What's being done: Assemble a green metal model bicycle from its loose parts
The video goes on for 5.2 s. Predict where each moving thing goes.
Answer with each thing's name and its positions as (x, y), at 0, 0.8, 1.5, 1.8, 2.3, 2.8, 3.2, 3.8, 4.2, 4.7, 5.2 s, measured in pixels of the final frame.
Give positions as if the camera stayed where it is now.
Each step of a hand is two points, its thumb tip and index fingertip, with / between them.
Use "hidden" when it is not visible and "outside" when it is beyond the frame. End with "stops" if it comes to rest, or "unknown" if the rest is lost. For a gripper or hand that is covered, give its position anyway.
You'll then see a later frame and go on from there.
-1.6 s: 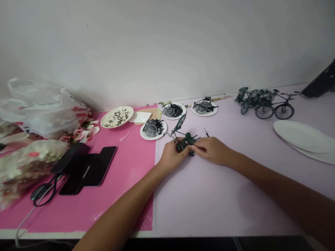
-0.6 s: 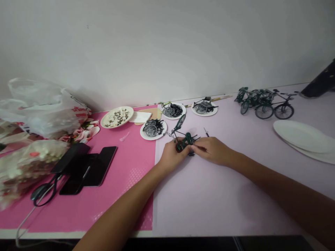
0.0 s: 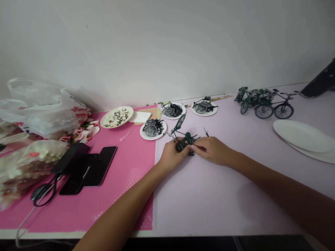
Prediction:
right hand: (192, 148)/(201, 154) (191, 148)/(200, 154) (192, 149)/(201, 154) (193, 148)/(201, 153) (193, 147)/(201, 152) (193, 145)/(203, 151) (194, 149)/(202, 152) (194, 147)/(204, 151) (195, 145)/(205, 151) (198, 149)/(200, 150) (195, 146)/(205, 151)

